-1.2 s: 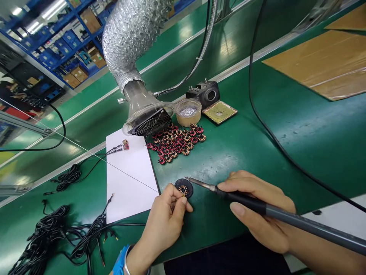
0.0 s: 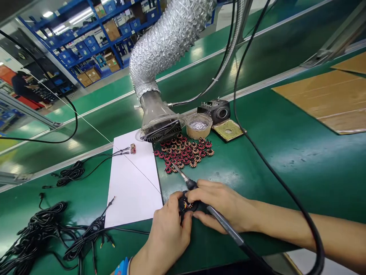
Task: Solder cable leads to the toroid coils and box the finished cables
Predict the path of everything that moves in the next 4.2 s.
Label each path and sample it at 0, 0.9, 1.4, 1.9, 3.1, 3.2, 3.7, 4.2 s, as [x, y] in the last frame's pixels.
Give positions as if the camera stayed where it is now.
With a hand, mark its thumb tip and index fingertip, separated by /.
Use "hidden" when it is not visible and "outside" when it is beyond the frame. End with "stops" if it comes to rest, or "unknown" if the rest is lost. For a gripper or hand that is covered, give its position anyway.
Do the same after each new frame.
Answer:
soldering iron: [210, 209] [199, 185] [201, 187] [201, 187] [207, 206] [207, 202] [208, 199] [207, 196]
copper-wound toroid coil: [188, 204] [185, 198] [182, 196] [185, 198] hidden hidden [196, 209] [195, 204]
bundled black cable: [93, 233] [80, 244] [85, 236] [87, 234] [92, 228] stops
thin silver solder wire: [94, 128] [96, 111] [99, 110] [96, 111] [108, 115] [105, 116] [107, 116] [104, 114]
left hand: [187, 211]/[185, 196] [175, 201]/[175, 202] [170, 205]/[173, 201] [169, 205]/[173, 202] [181, 217]/[187, 218] [180, 216]/[186, 217] [179, 211]/[184, 212] [177, 210]/[181, 209]
right hand: [199, 208]/[191, 204] [184, 207]/[176, 181] [182, 207]/[178, 182] [184, 209]/[179, 183] [195, 212]/[179, 203] [194, 211]/[179, 200] [197, 212]/[180, 198] [192, 210]/[178, 194]

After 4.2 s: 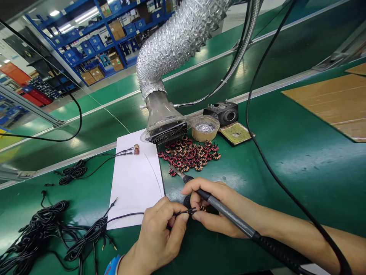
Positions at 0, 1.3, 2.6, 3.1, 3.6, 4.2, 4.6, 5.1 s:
thin silver solder wire: [110, 114] [107, 118] [107, 119] [107, 120] [107, 124] [107, 122] stops
right hand: [199, 216]/[184, 198] [199, 212]/[183, 196] [202, 215]/[185, 198] [200, 213]/[183, 196] [200, 212]/[184, 194] [199, 211]/[184, 194] [200, 216]/[180, 193] [197, 224]/[179, 189]

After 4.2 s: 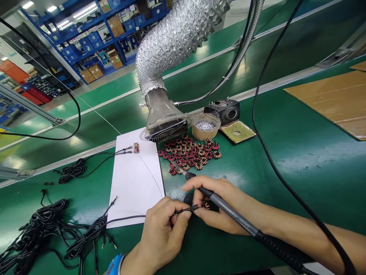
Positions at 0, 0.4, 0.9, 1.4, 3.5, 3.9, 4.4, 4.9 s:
soldering iron: [216, 199] [212, 201] [212, 197] [217, 202] [180, 198] [132, 166] [138, 161] [132, 168]
copper-wound toroid coil: [205, 205] [200, 205] [198, 207] [201, 201] [157, 187] hidden hidden hidden
bundled black cable: [95, 230] [96, 229] [95, 229] [95, 230] [48, 216] [68, 171] [81, 171] [81, 175]
left hand: [185, 212]/[190, 212] [183, 210]/[187, 215] [182, 210]/[185, 215] [183, 210]/[187, 214] [20, 236]/[25, 226] [50, 182]/[47, 179] [66, 181]/[64, 178] [49, 194]/[54, 185]
right hand: [200, 210]/[184, 193] [200, 215]/[180, 192] [197, 223]/[179, 188] [198, 207]/[187, 195] [152, 190]/[141, 191] [124, 165]/[124, 162] [136, 160]/[129, 158] [131, 169]/[121, 166]

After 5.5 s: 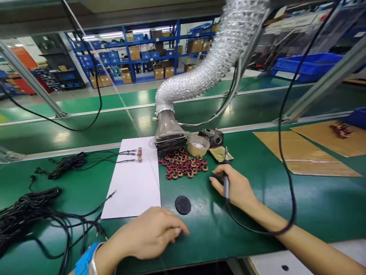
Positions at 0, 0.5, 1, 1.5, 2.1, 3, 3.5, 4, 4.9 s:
soldering iron: [226, 179] [220, 184] [198, 204] [199, 202] [198, 202] [202, 200] [201, 193] [202, 202] [206, 201]
copper-wound toroid coil: hidden [206, 182] [185, 204] [185, 205] [185, 203] [186, 200] stops
thin silver solder wire: [123, 103] [128, 118] [133, 118] [133, 121] [134, 121] [130, 122] [126, 126] [128, 124] [132, 123]
left hand: [177, 229]/[189, 237] [181, 197]/[176, 208] [179, 214]/[181, 199] [181, 214]/[182, 201] [181, 213]/[181, 200] [184, 197]/[180, 206] [179, 198]/[177, 207] [178, 205]/[182, 206] [183, 208]/[183, 214]
right hand: [213, 175]/[216, 172] [204, 184]/[206, 179] [191, 207]/[186, 199] [192, 207]/[185, 199] [188, 206]/[185, 198] [192, 200]/[188, 196] [191, 195]/[188, 189] [195, 198]/[188, 199] [196, 200]/[191, 195]

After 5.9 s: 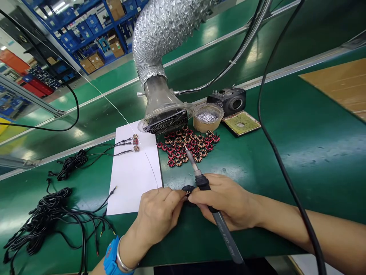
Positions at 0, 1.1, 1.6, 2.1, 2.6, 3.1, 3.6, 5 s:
soldering iron: [212, 205] [201, 205] [213, 188] [212, 191] [212, 193] [204, 202] [218, 188] hidden
copper-wound toroid coil: [188, 194] hidden [189, 195] [190, 195] [188, 195] [189, 195] [189, 195] [187, 202]
thin silver solder wire: [107, 99] [105, 110] [108, 102] [105, 114] [102, 118] [102, 118] [106, 111] hidden
left hand: [181, 198]/[183, 197] [180, 200]/[185, 198] [186, 207]/[188, 201] [180, 195]/[184, 196] [178, 196]/[179, 200] [175, 199]/[177, 197] [179, 196]/[181, 198] [80, 219]/[92, 209]
right hand: [204, 203]/[191, 203] [197, 198]/[184, 200] [201, 186]/[193, 180] [201, 189]/[193, 186] [201, 192]/[193, 189] [197, 195]/[185, 198] [204, 190]/[195, 181] unknown

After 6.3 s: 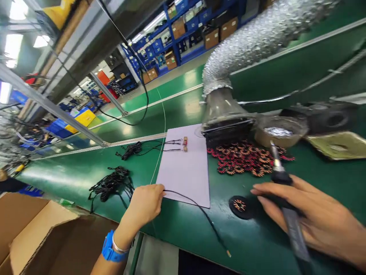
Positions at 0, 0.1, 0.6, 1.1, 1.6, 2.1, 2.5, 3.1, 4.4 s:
soldering iron: hidden [290, 208] [286, 204] [269, 200] [261, 190] [264, 192] [262, 198] [263, 199] [259, 205]
bundled black cable: [136, 197] [141, 200] [144, 199] [146, 199] [149, 195] stops
thin silver solder wire: [164, 122] [170, 101] [174, 108] [173, 107] [168, 98] [160, 101] [158, 104] [167, 109] [157, 119]
left hand: [163, 194]/[166, 193] [179, 209]/[186, 199] [219, 236]/[225, 234] [228, 204]/[224, 205] [224, 188]/[230, 197] [233, 193]/[228, 200] [231, 191]/[226, 196] [235, 199]/[228, 207] [225, 199]/[227, 205]

